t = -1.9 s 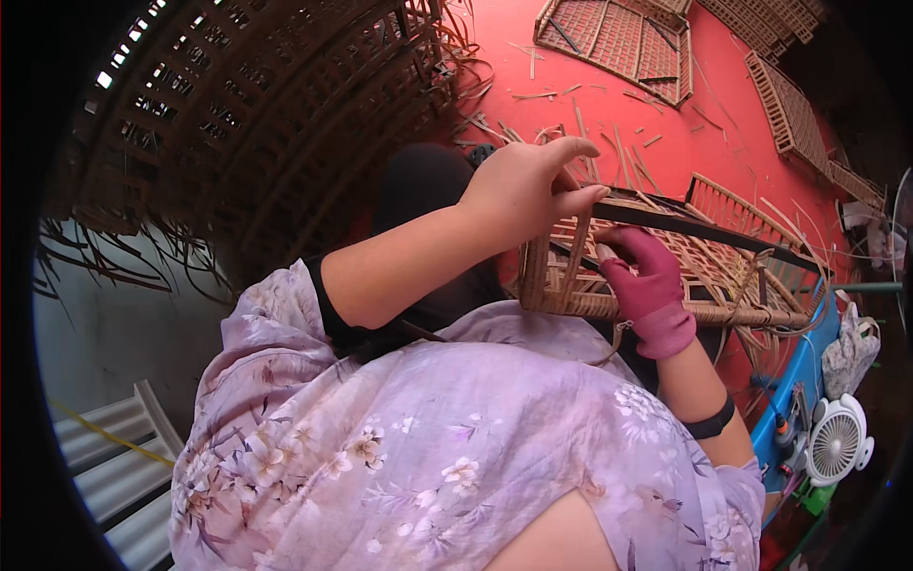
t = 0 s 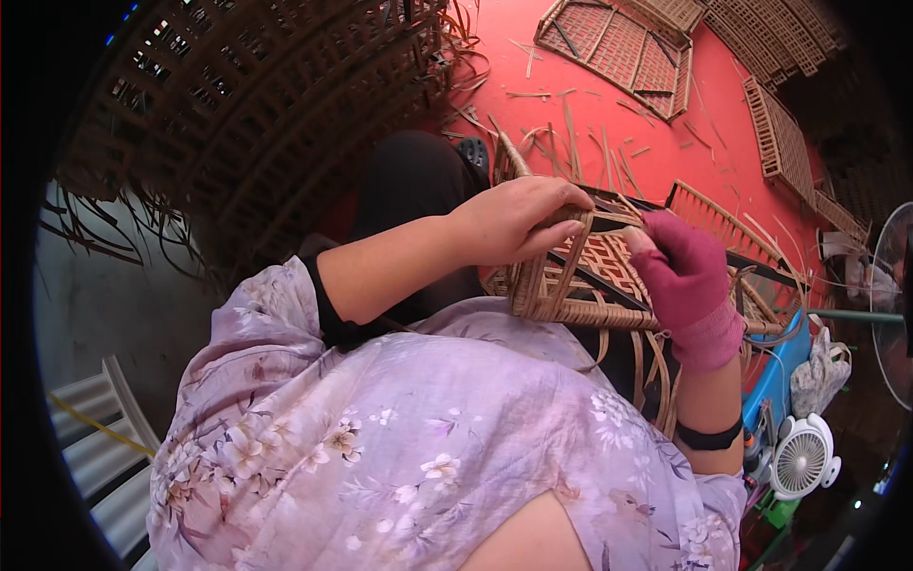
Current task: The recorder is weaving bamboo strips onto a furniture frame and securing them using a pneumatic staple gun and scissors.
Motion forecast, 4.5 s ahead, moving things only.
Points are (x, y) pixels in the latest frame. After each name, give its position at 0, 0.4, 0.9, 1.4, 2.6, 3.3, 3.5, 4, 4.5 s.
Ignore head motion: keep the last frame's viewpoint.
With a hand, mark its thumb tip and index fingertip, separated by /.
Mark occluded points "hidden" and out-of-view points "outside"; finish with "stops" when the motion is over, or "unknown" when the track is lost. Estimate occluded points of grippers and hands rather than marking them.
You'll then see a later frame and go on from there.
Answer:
thin bamboo strip: (616, 217) (587, 190) (582, 174) (583, 247) (604, 189) (626, 187) (635, 200) (616, 213) (614, 214)
left hand: (571, 233)/(587, 208) (570, 241)/(584, 207) (583, 238)/(597, 212) (591, 240)/(593, 212) (591, 237)/(609, 217) (594, 234)/(607, 222) stops
right hand: (622, 240)/(638, 251) (586, 173)/(600, 178) (612, 175)/(625, 173) (578, 252)/(571, 234) (604, 170)/(608, 189) (646, 166)/(631, 183) (664, 185)/(653, 190) (619, 243)/(627, 205) (614, 239)/(626, 209)

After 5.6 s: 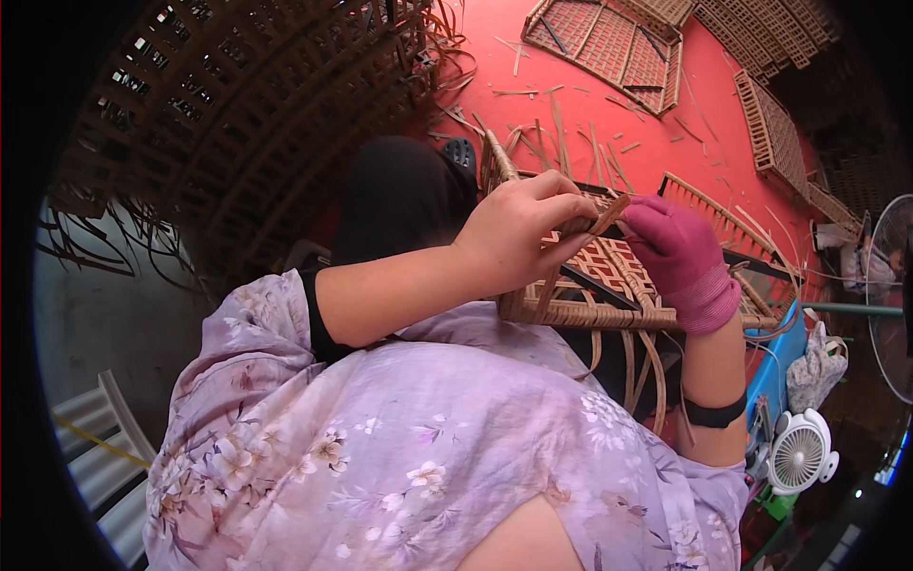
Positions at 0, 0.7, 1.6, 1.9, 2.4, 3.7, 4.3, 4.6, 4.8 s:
woven bamboo furniture frame: (631, 268) (630, 269) (621, 263) (621, 261) (629, 268) (649, 272) stops
thin bamboo strip: (611, 214) (605, 220) (594, 199) (598, 200) (610, 212) (584, 225) (596, 240) (609, 217) (587, 244)
left hand: (578, 239)/(593, 215) (579, 241)/(590, 212) (578, 242)/(594, 213) (582, 238)/(593, 218) (577, 242)/(582, 218) (575, 233)/(582, 214) (578, 240)/(587, 214) (582, 237)/(587, 206) (574, 246)/(577, 205)
right hand: (626, 229)/(623, 214) (609, 233)/(608, 210) (595, 198)/(596, 194) (622, 198)/(625, 177) (616, 244)/(621, 215) (796, 253)/(799, 228) (596, 250)/(603, 238) (593, 233)/(594, 212) (591, 261)/(588, 238)

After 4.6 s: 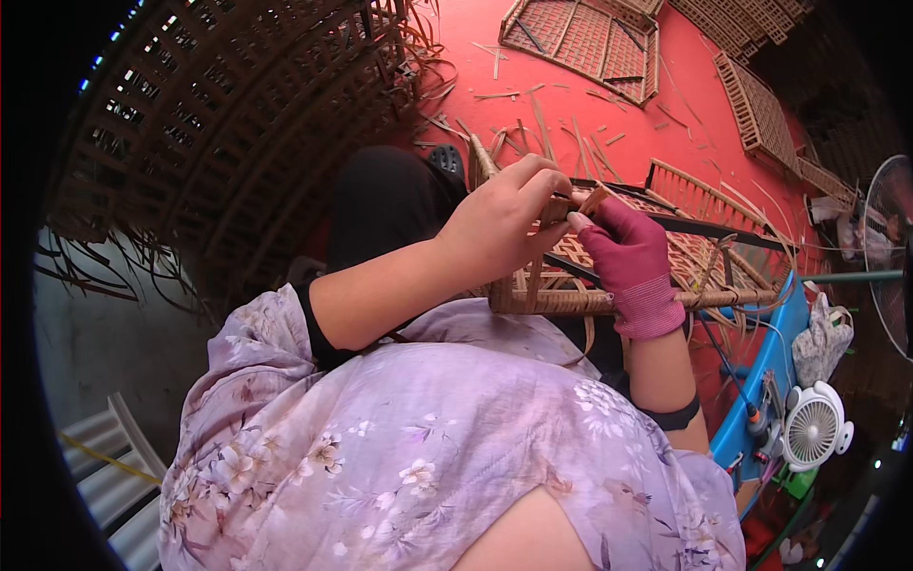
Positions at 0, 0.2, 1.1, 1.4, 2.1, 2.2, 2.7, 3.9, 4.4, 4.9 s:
woven bamboo furniture frame: (635, 254) (633, 252) (626, 252) (624, 255) (621, 253) (620, 255) (628, 252) (623, 245) (613, 245) (625, 255)
thin bamboo strip: (589, 203) (570, 232) (587, 206) (579, 211) (585, 192) (614, 194) (617, 256) (594, 299) (573, 163) (546, 150)
left hand: (564, 225)/(565, 193) (558, 234)/(556, 194) (559, 229)/(544, 209) (558, 229)/(543, 208) (556, 233)/(545, 209) (556, 236)/(545, 207) (547, 260)/(537, 247) (556, 241)/(558, 208) (550, 232)/(551, 197) (552, 232)/(563, 207)
right hand: (575, 220)/(575, 200) (576, 248)/(570, 226) (577, 224)/(589, 191) (584, 227)/(594, 200) (572, 217)/(572, 203) (582, 219)/(576, 215) (591, 266)/(572, 254) (589, 301)/(576, 280) (581, 152)/(576, 134) (551, 165)/(548, 157)

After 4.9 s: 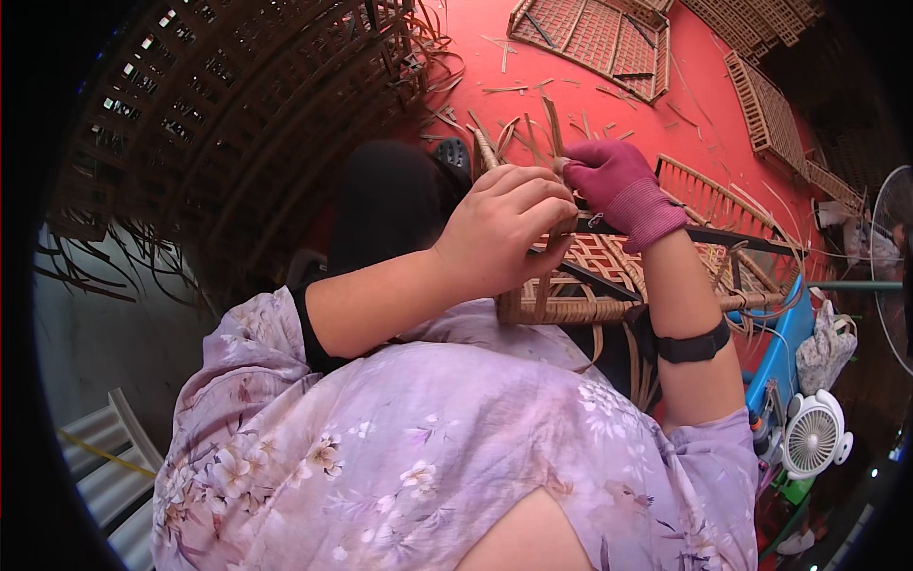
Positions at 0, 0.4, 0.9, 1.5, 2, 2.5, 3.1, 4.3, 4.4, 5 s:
woven bamboo furniture frame: (635, 263) (639, 261) (648, 259) (649, 260) (646, 255) (645, 261) (650, 264) (671, 276) (671, 277) (665, 266)
thin bamboo strip: (556, 150) (545, 170) (565, 250) (586, 243) (600, 221) (588, 198) (590, 212) (599, 223) (600, 224) (588, 235)
left hand: (560, 236)/(573, 212) (559, 243)/(568, 215) (566, 242)/(565, 208) (569, 245)/(572, 212) (572, 247)/(570, 215) (572, 252)/(583, 213) (571, 243)/(576, 223) (569, 247)/(576, 217) (571, 248)/(576, 219) (580, 247)/(581, 215)
right hand: (561, 166)/(558, 157) (591, 154)/(588, 143) (561, 251)/(551, 229) (582, 253)/(575, 251) (606, 232)/(602, 244) (581, 184)/(593, 195) (606, 179)/(610, 178) (600, 234)/(613, 211) (601, 235)/(614, 210) (581, 246)/(569, 258)

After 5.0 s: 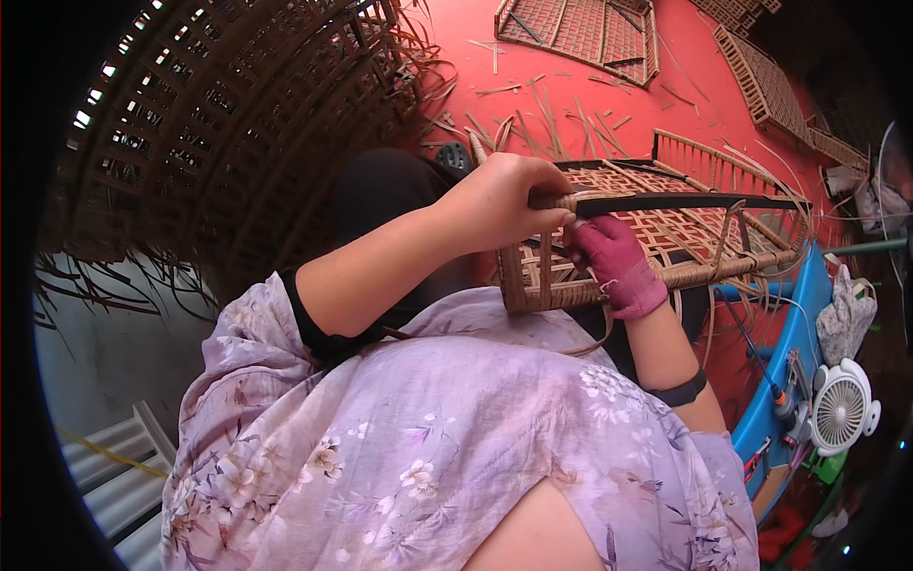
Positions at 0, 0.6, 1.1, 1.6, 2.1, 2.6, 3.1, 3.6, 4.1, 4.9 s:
woven bamboo furniture frame: (653, 231) (643, 224) (645, 219) (643, 218) (655, 226) (661, 244) (667, 220) (671, 224) (662, 223) (622, 225)
thin bamboo strip: (573, 211) (582, 212) (581, 219) (596, 209) (582, 197) (572, 181) (566, 197) (563, 194) (572, 198) (589, 201)
gray pneumatic staple gun: (795, 385) (795, 385) (795, 385) (795, 385) (795, 385) (795, 385) (795, 385) (795, 385) (790, 395) (689, 272)
left hand: (564, 222)/(563, 192) (570, 226)/(580, 200) (569, 229)/(574, 203) (582, 214)/(576, 198) (581, 203)/(580, 186) (556, 186)/(554, 183) (561, 201)/(556, 191) (566, 199)/(558, 192) (574, 196)/(561, 189) (586, 194)/(577, 191)
right hand: (569, 223)/(560, 237) (588, 218)/(583, 237) (587, 217)/(580, 237) (606, 212)/(604, 219) (648, 236)/(637, 239) (803, 404)/(790, 401) (746, 448)/(754, 443) (777, 373)/(773, 366) (803, 406)/(797, 403) (690, 337)/(694, 298)

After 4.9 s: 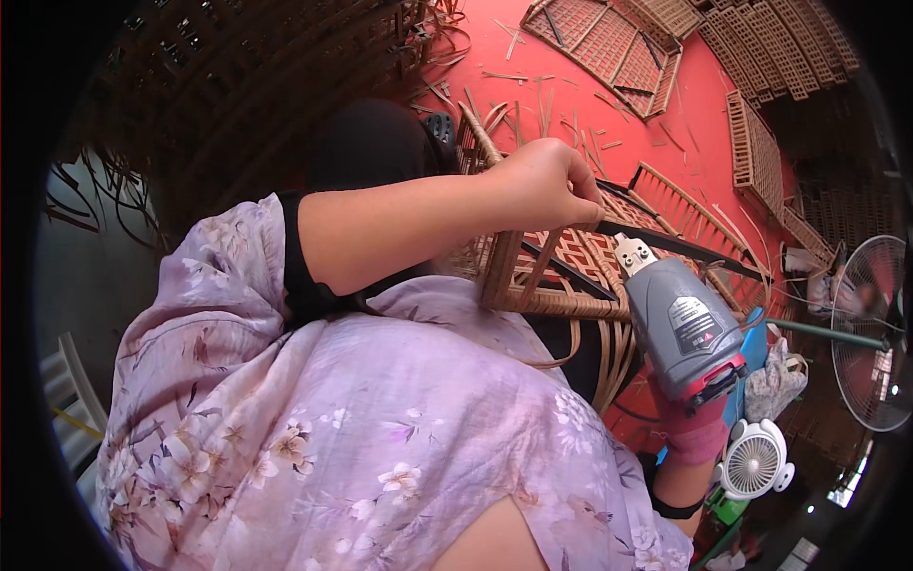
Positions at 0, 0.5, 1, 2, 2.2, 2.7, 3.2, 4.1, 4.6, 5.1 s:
woven bamboo furniture frame: (616, 257) (611, 251) (608, 252) (631, 263) (645, 269) (646, 278) (639, 280) (634, 274) (634, 264) (633, 261)
thin bamboo strip: (592, 224) (593, 227) (590, 226) (581, 217) (571, 204) (569, 199) (575, 197) (587, 219) (593, 208) (593, 207)
gray pneumatic staple gun: (682, 325) (653, 308) (647, 307) (798, 370) (790, 412) (723, 443) stops
red-handled scissors: (661, 493) (661, 493) (661, 493) (661, 493) (661, 493) (661, 493) (661, 493) (663, 389) (644, 261) (634, 255)
left hand: (593, 218)/(582, 211) (593, 215)/(586, 213) (592, 214)/(586, 211) (581, 211)/(570, 204) (571, 200)/(566, 196) (563, 189)/(558, 189) (565, 187)/(559, 189) (599, 181)/(594, 213) (600, 180)/(597, 214) (596, 174)/(597, 212)
right hand: (648, 374)/(661, 340) (640, 367)/(645, 340) (635, 365)/(641, 342) (732, 385)/(738, 377) (752, 408)/(754, 395) (721, 445)/(715, 441) (673, 476)/(668, 493) (727, 432)/(744, 425) (657, 287)/(678, 249) (649, 274)/(665, 238)

